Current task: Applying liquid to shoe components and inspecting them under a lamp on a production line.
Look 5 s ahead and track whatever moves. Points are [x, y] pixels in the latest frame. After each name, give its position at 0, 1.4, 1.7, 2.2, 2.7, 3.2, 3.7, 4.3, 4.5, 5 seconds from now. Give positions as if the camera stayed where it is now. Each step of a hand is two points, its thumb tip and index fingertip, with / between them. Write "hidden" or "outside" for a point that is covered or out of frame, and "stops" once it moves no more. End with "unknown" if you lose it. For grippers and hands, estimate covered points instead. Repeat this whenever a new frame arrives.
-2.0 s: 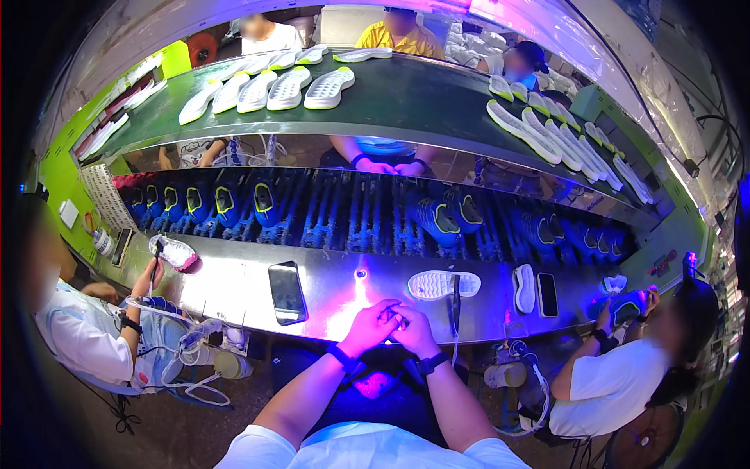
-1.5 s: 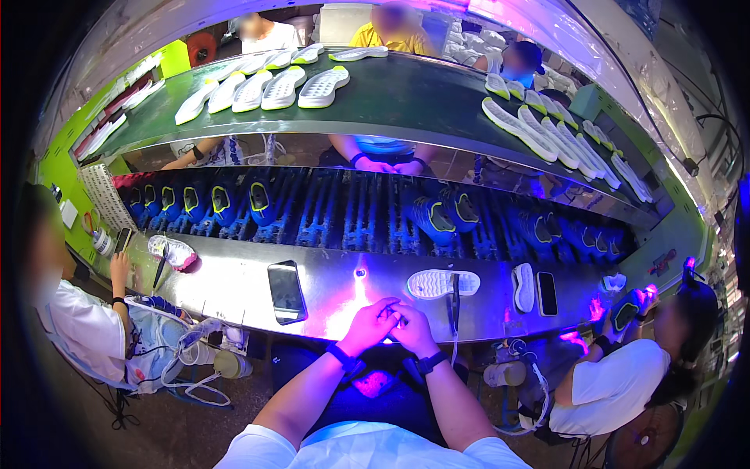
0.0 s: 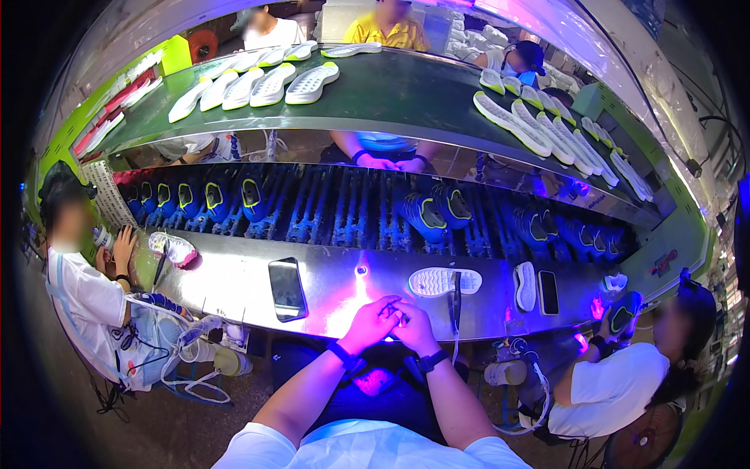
black brush applicator with tube: [456, 300] [456, 300] [456, 300] [456, 300] [456, 300] [456, 300] [460, 292] [473, 290] [471, 291] [487, 324]
left hand: [399, 315]/[398, 299] [399, 313]/[398, 297] [403, 309]/[402, 293] [415, 295]/[411, 281] [407, 296]/[405, 282] [398, 306]/[396, 297] [397, 310]/[397, 299] [411, 313]/[406, 302] stops
right hand: [387, 324]/[386, 310] [386, 320]/[388, 306] [390, 317]/[390, 301] [400, 306]/[400, 289] [396, 311]/[396, 296] [435, 309]/[445, 297] [454, 308]/[457, 297] [470, 307]/[467, 300] [471, 307]/[466, 304] [487, 342]/[478, 327]

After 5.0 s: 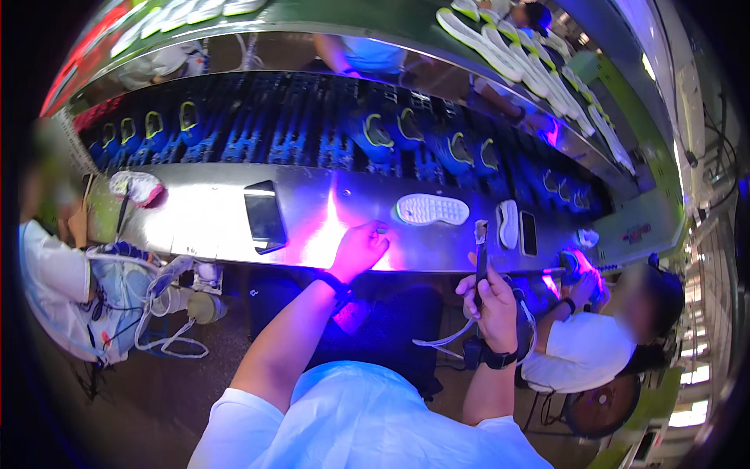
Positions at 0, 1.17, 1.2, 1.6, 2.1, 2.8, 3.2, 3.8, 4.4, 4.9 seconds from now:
black brush applicator with tube: [480, 258] [466, 212] [463, 206] [464, 208] [464, 204] [471, 220] [425, 261] [374, 243] [368, 268] [379, 260]
blue shoe upper with lime collar: [375, 136] [361, 136] [356, 132] [338, 122] [289, 124] stops
blue shoe upper with lime collar: [408, 128] [408, 128] [408, 128] [408, 128] [404, 112] [404, 179] [337, 254] [332, 275] [328, 275] [335, 271]
left hand: [390, 239]/[387, 228] [391, 103]/[380, 94] [386, 100]/[374, 94] [373, 83]/[360, 79] [395, 87]/[391, 84] [399, 162]/[402, 160] [362, 272]/[344, 221] [333, 308]/[335, 276] [325, 308]/[331, 279] [341, 309]/[343, 273]
right hand: [482, 278]/[471, 260] [468, 230]/[468, 217] [466, 227]/[466, 214] [464, 224]/[464, 212] [464, 218]/[465, 206] [470, 236]/[470, 222] [425, 270]/[427, 253] [376, 252]/[379, 239] [370, 281]/[371, 268] [381, 273]/[379, 262]

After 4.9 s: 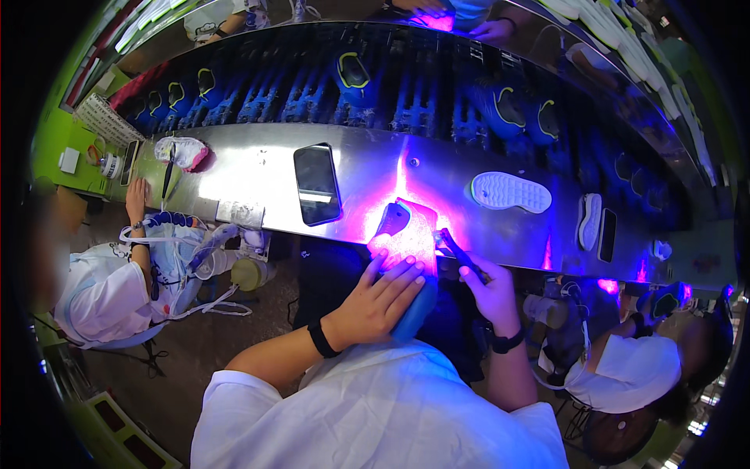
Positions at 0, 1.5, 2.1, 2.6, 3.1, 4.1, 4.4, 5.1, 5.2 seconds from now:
black brush applicator with tube: [461, 254] [552, 290] [557, 240] [567, 241] [568, 275] [543, 279] [527, 315] [540, 330] [541, 326]
blue shoe upper with lime collar: [407, 260] [495, 243] [496, 212] [490, 240] [510, 282] [504, 268] [472, 275] [466, 304] [465, 305]
left hand: [409, 315]/[419, 278] [523, 273]/[525, 220] [517, 239]/[515, 179] [480, 283]/[495, 216] [502, 340]/[516, 264] [513, 287]/[508, 252] [484, 290]/[470, 244] [451, 288]/[462, 293] [439, 283]/[457, 293]
right hand: [461, 273]/[461, 258] [545, 307]/[554, 288] [554, 258]/[562, 237] [560, 262]/[565, 241] [567, 293]/[572, 268] [544, 301]/[543, 280] [532, 332]/[531, 311] [541, 347]/[547, 324] [542, 342]/[549, 319]

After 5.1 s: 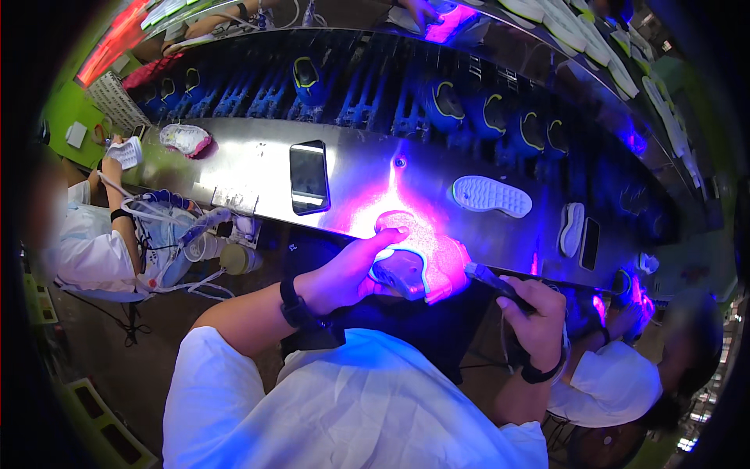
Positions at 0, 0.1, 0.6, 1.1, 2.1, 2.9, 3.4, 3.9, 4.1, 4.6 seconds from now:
black brush applicator with tube: [497, 284] [496, 278] [452, 221] [420, 271] [489, 227] [492, 207] [521, 220] [502, 218] [469, 214] [417, 204]
blue shoe upper with lime collar: [420, 256] [420, 256] [378, 209] [319, 232] [310, 65] [309, 53] stops
blue shoe upper with lime collar: [445, 106] [445, 106] [445, 106] [445, 106] [445, 106] [373, 81] [353, 59] stops
blue shoe upper with lime collar: [491, 117] [491, 117] [491, 117] [491, 117] [491, 117] [491, 117] [439, 100] [386, 134] [369, 203] [382, 244]
left hand: [400, 231]/[415, 243] [390, 229]/[411, 244] [364, 202]/[402, 235] [322, 216]/[368, 245] [337, 51]/[332, 48] [386, 42]/[379, 34] [444, 57]/[432, 55] [416, 132]/[406, 102] [386, 217]/[368, 148] [353, 269]/[363, 237]
right hand: [499, 303]/[503, 278] [500, 297]/[504, 270] [453, 237]/[454, 211] [416, 276]/[419, 251] [477, 249]/[482, 240] [484, 228]/[487, 218] [511, 239]/[515, 227] [495, 236]/[502, 217] [467, 231]/[474, 208] [420, 217]/[423, 202]

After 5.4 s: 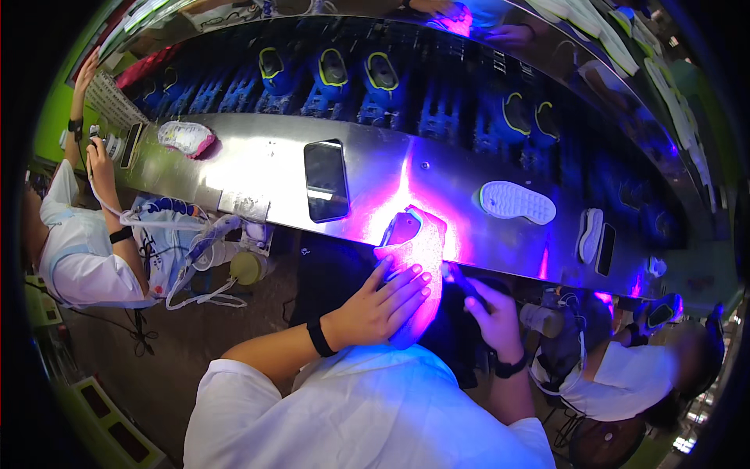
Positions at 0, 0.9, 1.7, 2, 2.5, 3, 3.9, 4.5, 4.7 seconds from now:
black brush applicator with tube: [466, 286] [493, 310] [513, 325] [532, 307] [539, 244] [541, 245] [527, 268] [526, 300] [524, 319]
blue shoe upper with lime collar: [414, 270] [436, 274] [463, 270] [484, 255] [476, 206] [459, 229] [473, 275] [471, 262] [460, 262]
left hand: [406, 317]/[422, 292] [441, 324]/[460, 280] [484, 306]/[492, 257] [506, 282]/[512, 231] [495, 233]/[493, 174] [438, 267]/[459, 194] [481, 310]/[473, 255] [482, 272]/[476, 240] [473, 271]/[469, 234]
right hand: [465, 303]/[467, 281] [491, 325]/[492, 301] [505, 342]/[507, 319] [520, 326]/[530, 304] [533, 262]/[541, 240] [531, 267]/[536, 240] [524, 290]/[528, 266] [526, 317]/[523, 294] [524, 338]/[522, 313]

